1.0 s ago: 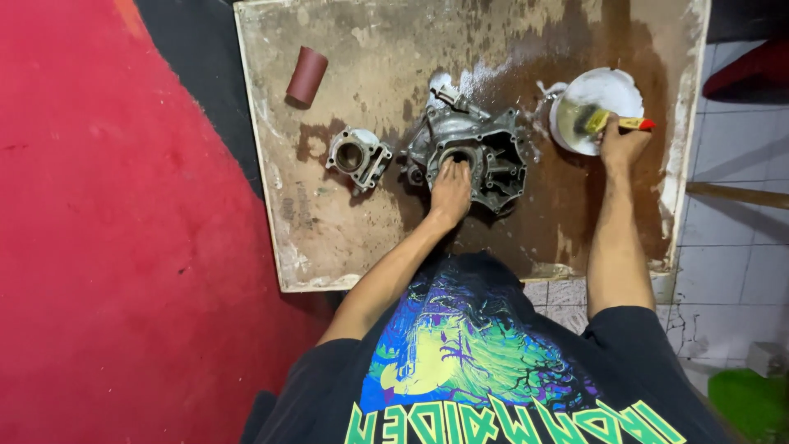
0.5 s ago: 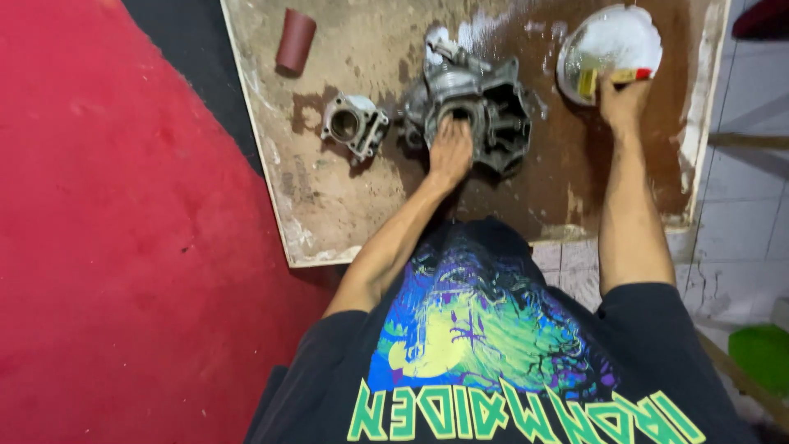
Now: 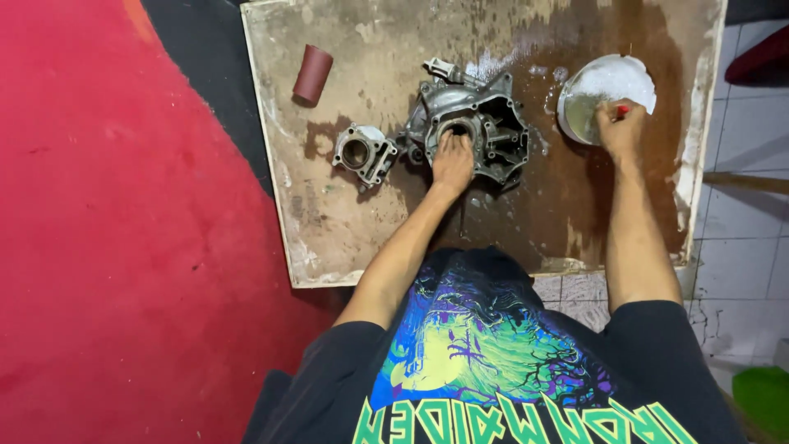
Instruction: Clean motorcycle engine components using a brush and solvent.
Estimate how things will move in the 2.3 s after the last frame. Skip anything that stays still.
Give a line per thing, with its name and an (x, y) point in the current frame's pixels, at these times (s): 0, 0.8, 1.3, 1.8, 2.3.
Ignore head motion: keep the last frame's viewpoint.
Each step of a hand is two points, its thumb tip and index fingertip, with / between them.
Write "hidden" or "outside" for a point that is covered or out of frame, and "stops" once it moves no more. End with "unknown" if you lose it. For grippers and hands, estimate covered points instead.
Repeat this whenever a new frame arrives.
paintbrush with red-tipped handle: (614, 112) (615, 114) (634, 109) (627, 105) (624, 107)
right hand: (604, 106)/(627, 101) (606, 108)/(608, 107) (621, 107)/(618, 106) (612, 103)/(612, 101) (603, 107)/(605, 108)

